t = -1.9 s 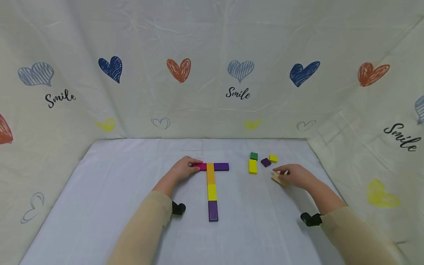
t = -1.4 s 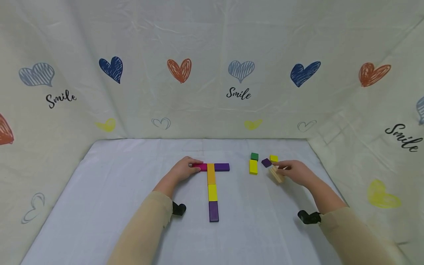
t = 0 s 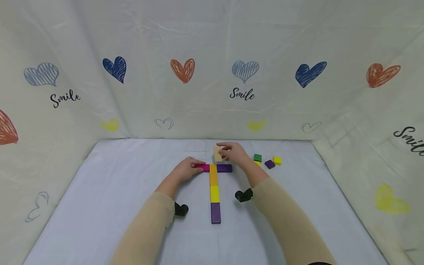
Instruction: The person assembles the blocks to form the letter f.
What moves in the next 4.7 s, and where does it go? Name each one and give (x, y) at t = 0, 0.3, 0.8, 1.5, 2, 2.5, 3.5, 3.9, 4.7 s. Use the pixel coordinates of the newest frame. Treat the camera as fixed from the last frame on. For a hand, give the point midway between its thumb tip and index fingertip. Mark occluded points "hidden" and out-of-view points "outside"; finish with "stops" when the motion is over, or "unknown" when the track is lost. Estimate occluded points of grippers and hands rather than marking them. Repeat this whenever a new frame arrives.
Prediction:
right hand: (223, 148) (219, 150) (218, 154) (217, 155) (220, 153) (234, 154) (263, 165) (263, 167) (261, 170)

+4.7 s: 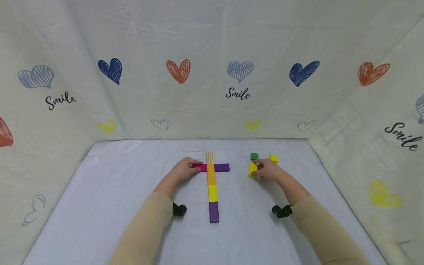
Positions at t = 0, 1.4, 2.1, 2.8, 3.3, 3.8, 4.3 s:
yellow rectangular block: (253, 170) (234, 149) (215, 141) (213, 144) stops
right hand: (258, 169) (242, 144) (222, 136) (220, 140) (221, 142) stops

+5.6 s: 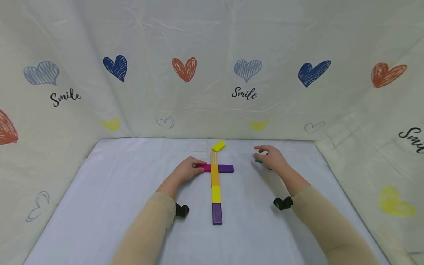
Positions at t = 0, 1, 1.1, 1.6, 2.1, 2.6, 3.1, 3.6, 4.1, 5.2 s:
small green square block: (258, 160) (259, 158) (258, 156) (253, 152) (238, 145) (233, 145) (233, 145) (232, 146) (231, 144) (228, 142)
right hand: (260, 152) (265, 158) (265, 157) (260, 152) (245, 146) (239, 146) (240, 144) (239, 145) (237, 143) (235, 140)

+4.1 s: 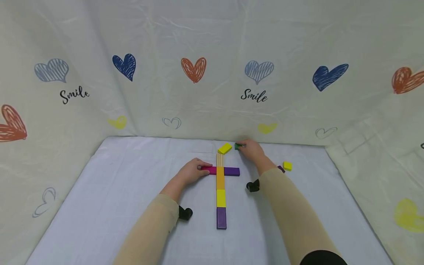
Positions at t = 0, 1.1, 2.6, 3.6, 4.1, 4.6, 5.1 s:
small purple square block: (282, 169) (282, 169) (282, 169) (276, 167) (267, 158) (252, 149) (250, 149)
right hand: (244, 146) (242, 143) (287, 169) (282, 167) (272, 158) (257, 150) (254, 150)

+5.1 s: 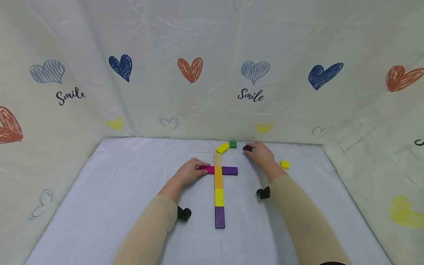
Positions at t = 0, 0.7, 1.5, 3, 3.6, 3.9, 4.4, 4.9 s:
right hand: (252, 149) (253, 147) (250, 148) (246, 146) (260, 149) (279, 154) (294, 164) (292, 165)

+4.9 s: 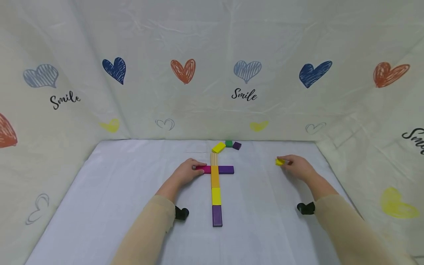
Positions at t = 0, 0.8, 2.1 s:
small yellow square block: (280, 162) (268, 158) (242, 150)
right hand: (286, 163) (275, 159) (248, 151)

